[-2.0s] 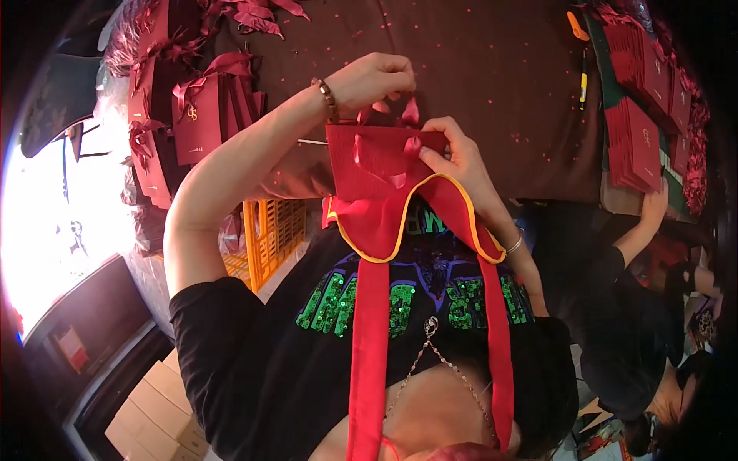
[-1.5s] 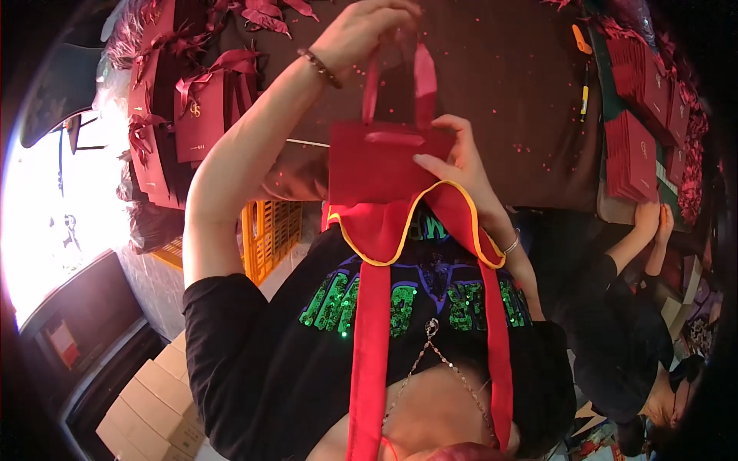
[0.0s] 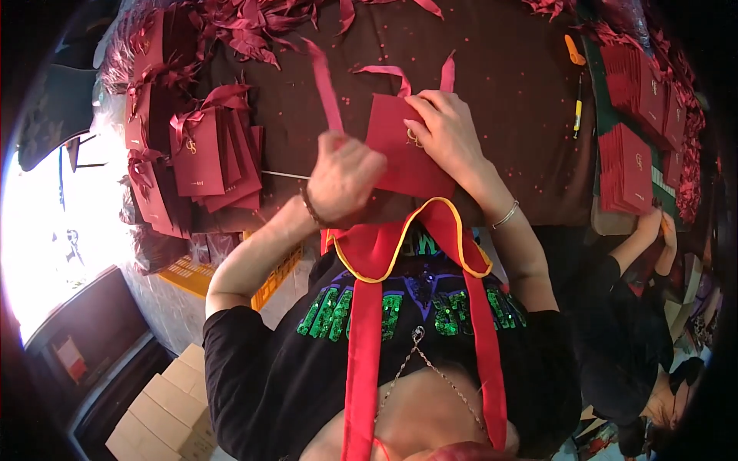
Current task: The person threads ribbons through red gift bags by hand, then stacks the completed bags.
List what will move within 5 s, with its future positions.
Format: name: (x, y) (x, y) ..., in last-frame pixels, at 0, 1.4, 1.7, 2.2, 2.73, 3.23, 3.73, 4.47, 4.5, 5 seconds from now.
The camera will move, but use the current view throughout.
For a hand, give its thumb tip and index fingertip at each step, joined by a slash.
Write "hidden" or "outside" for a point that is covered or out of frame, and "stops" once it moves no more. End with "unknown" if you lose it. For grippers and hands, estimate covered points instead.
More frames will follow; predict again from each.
red gift bag with gold logo: (409, 148) (408, 181) (393, 191) (386, 194) (386, 196) (403, 191) (405, 186) (426, 179) stops
red satin ribbon: (404, 83) (404, 107) (447, 127) (450, 136) (444, 133) (452, 143) (455, 137) stops
red satin ribbon: (326, 92) (350, 95) (350, 85) (370, 188) (366, 179) (370, 169) (360, 157) (364, 133) stops
left hand: (374, 170)/(377, 166) (401, 137)/(397, 133) (387, 138)/(391, 132) (381, 165)/(384, 164) (389, 100)/(388, 96) (386, 158)/(381, 151) (323, 96)/(304, 102) (418, 170)/(423, 155) (420, 170)/(424, 157) (426, 162)/(425, 160)
right hand: (411, 121)/(411, 102) (413, 156)/(411, 129) (400, 167)/(411, 143) (395, 180)/(406, 163) (389, 184)/(393, 172) (444, 187)/(452, 171) (450, 175)/(450, 163) (446, 164)/(445, 149) stops

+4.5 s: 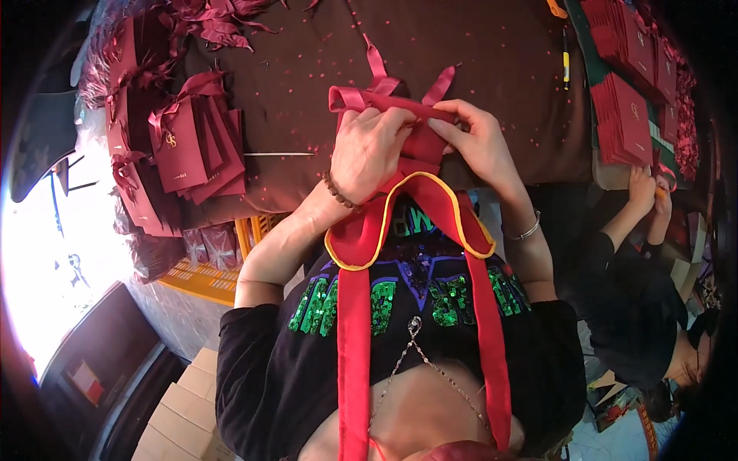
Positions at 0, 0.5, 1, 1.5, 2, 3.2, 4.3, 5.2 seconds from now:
red gift bag with gold logo: (415, 141) (415, 143) (416, 145) (416, 145) (416, 151) (376, 168) (373, 169) (377, 152)
red satin ribbon: (438, 88) (438, 92) (437, 95) (435, 98) (441, 100) (420, 108) (411, 113) (413, 107)
red satin ribbon: (344, 99) (344, 97) (343, 98) (341, 97) (347, 96) (366, 146) (365, 170) (381, 113)
left hand: (407, 131)/(409, 117) (412, 122)/(411, 120) (407, 131)/(409, 126) (406, 131)/(408, 126) (416, 131)/(421, 121) (394, 127)/(385, 133) (385, 94)/(378, 94) (346, 37)/(339, 33)
right hand: (433, 123)/(432, 109) (431, 128)/(429, 113) (429, 130)/(427, 116) (429, 129)/(427, 115) (436, 133)/(434, 119) (411, 141)/(416, 126) (408, 147)/(409, 135) (409, 143)/(413, 92)

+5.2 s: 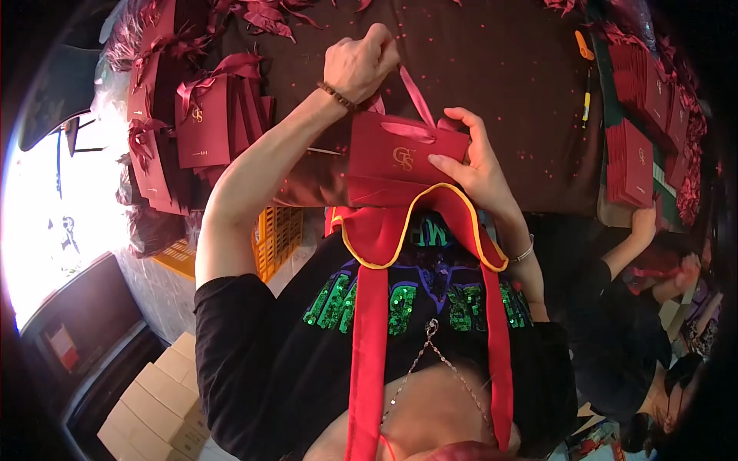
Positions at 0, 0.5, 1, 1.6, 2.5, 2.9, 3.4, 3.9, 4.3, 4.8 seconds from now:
red gift bag with gold logo: (404, 161) (400, 129) (174, 156) (204, 119) (240, 125) (248, 126) hidden hidden hidden hidden
red satin ribbon: (445, 123) (435, 71) hidden hidden hidden hidden hidden hidden hidden hidden
red satin ribbon: (411, 124) (413, 81) (160, 94) (194, 88) (244, 91) (248, 77) hidden hidden hidden hidden
stack of red gift bags: (219, 121) (219, 121) (219, 121) (219, 121) (241, 134) (242, 138) (208, 115) (206, 124) (205, 131) (211, 147)
left hand: (390, 45)/(382, 40) (355, 107)/(365, 87) (189, 205)/(151, 169) (199, 128)/(179, 116) (228, 126)/(192, 113) (225, 131)/(210, 119) (218, 122)/(190, 79) (212, 161)/(142, 106) (159, 153)/(157, 108) (158, 211)/(138, 131)
right hand: (436, 157)/(446, 110) (451, 111)/(457, 81) (332, 102)/(332, 67) (336, 112)/(330, 100) (262, 120)/(264, 90) (278, 118)/(275, 92) (310, 85)/(344, 32) (256, 113)/(240, 57) (265, 122)/(232, 62) (244, 135)/(223, 82)

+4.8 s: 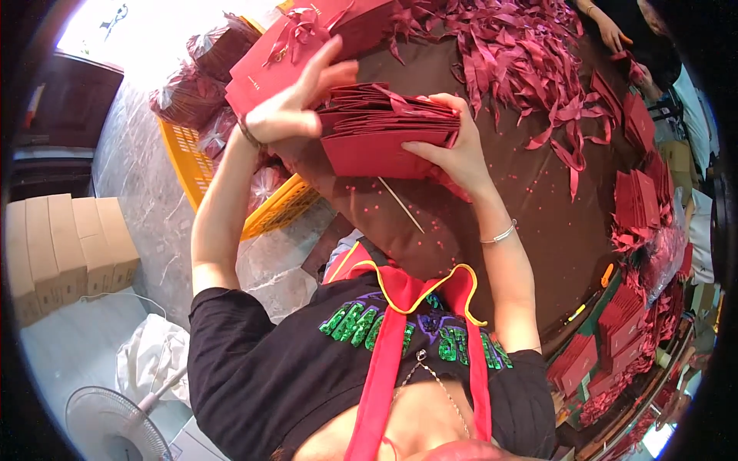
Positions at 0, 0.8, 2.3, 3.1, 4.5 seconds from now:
stack of red gift bags: (386, 133) (395, 138) (413, 124) (430, 147) (438, 58)
left hand: (317, 132)/(340, 41) (385, 148)/(379, 101) (387, 130)/(378, 102) (392, 157)/(363, 116) (424, 191)/(404, 146)
right hand: (408, 149)/(430, 99) (425, 132)/(424, 107) (481, 103)/(484, 98) (436, 169)/(481, 101) (494, 54)/(503, 34)

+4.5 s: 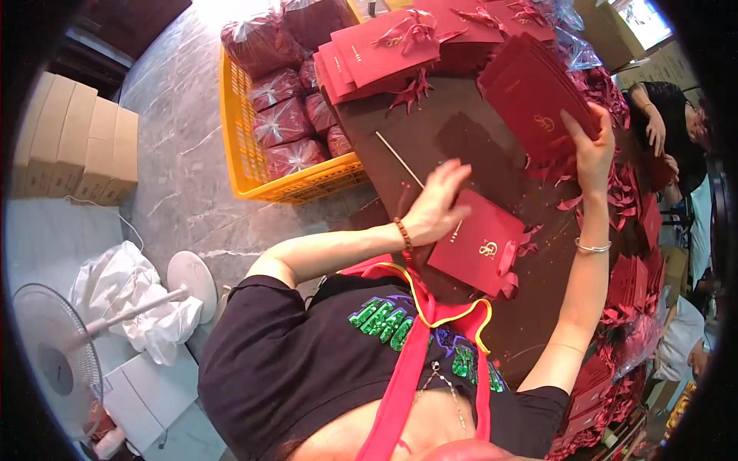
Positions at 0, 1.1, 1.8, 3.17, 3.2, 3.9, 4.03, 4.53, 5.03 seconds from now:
stack of red gift bags: (536, 101) (377, 52) (364, 72) (450, 118) (451, 118) (441, 124) (441, 122) (440, 132) (446, 142)
stack of red gift bags: (375, 55) (375, 55) (375, 82) (480, 104) (481, 105) (466, 109) (469, 107) (471, 120) (489, 134)
left hand: (466, 208)/(464, 163) (354, 39)/(338, 31) (341, 58)/(346, 57) (414, 147)/(401, 73) (417, 149)/(404, 72) (418, 132)/(398, 80) (410, 122)/(399, 64) (399, 74)/(420, 85) (423, 142)/(437, 89)
right hand: (565, 116)/(577, 103) (397, 55)/(431, 28) (375, 91)/(420, 69) (511, 76)/(523, 57) (512, 70)/(515, 53) (463, 168)/(494, 91) (455, 160)/(492, 89) (454, 158)/(509, 95) (477, 113)/(477, 82)

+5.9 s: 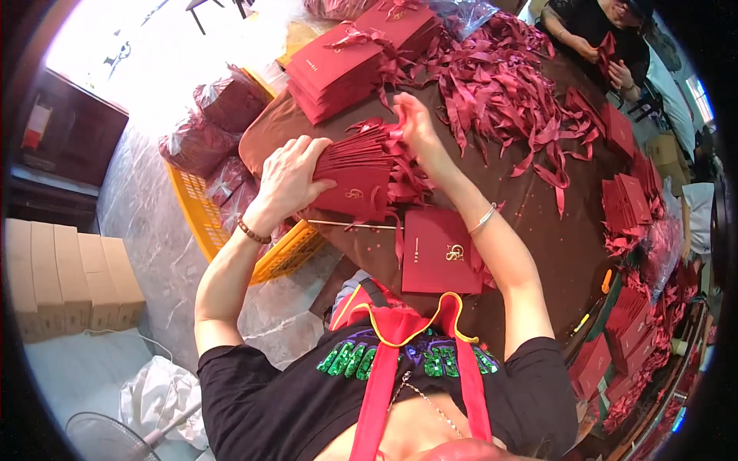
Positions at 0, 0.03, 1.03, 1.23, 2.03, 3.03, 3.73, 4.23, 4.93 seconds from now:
stack of red gift bags: (355, 173) (355, 174) (354, 170) (352, 172) (359, 165) (335, 193) (263, 155) (274, 127) (267, 126)
stack of red gift bags: (355, 161) (355, 162) (354, 162) (355, 164) (361, 158) (335, 193) (264, 158) (277, 134) (270, 133)
left hand: (332, 184)/(329, 145) (331, 183)/(328, 144) (350, 178)/(347, 137) (354, 175)/(346, 135) (352, 174)/(364, 113) (332, 188)/(333, 154) (263, 123)/(266, 118) (278, 98)/(278, 104) (270, 95)/(272, 78)
right hand: (388, 132)/(400, 101) (380, 151)/(393, 101) (390, 107)/(370, 92) (377, 114)/(353, 108) (357, 183)/(378, 107) (363, 211)/(366, 141) (280, 156)/(291, 124) (328, 118)/(348, 103) (342, 82)/(347, 65)

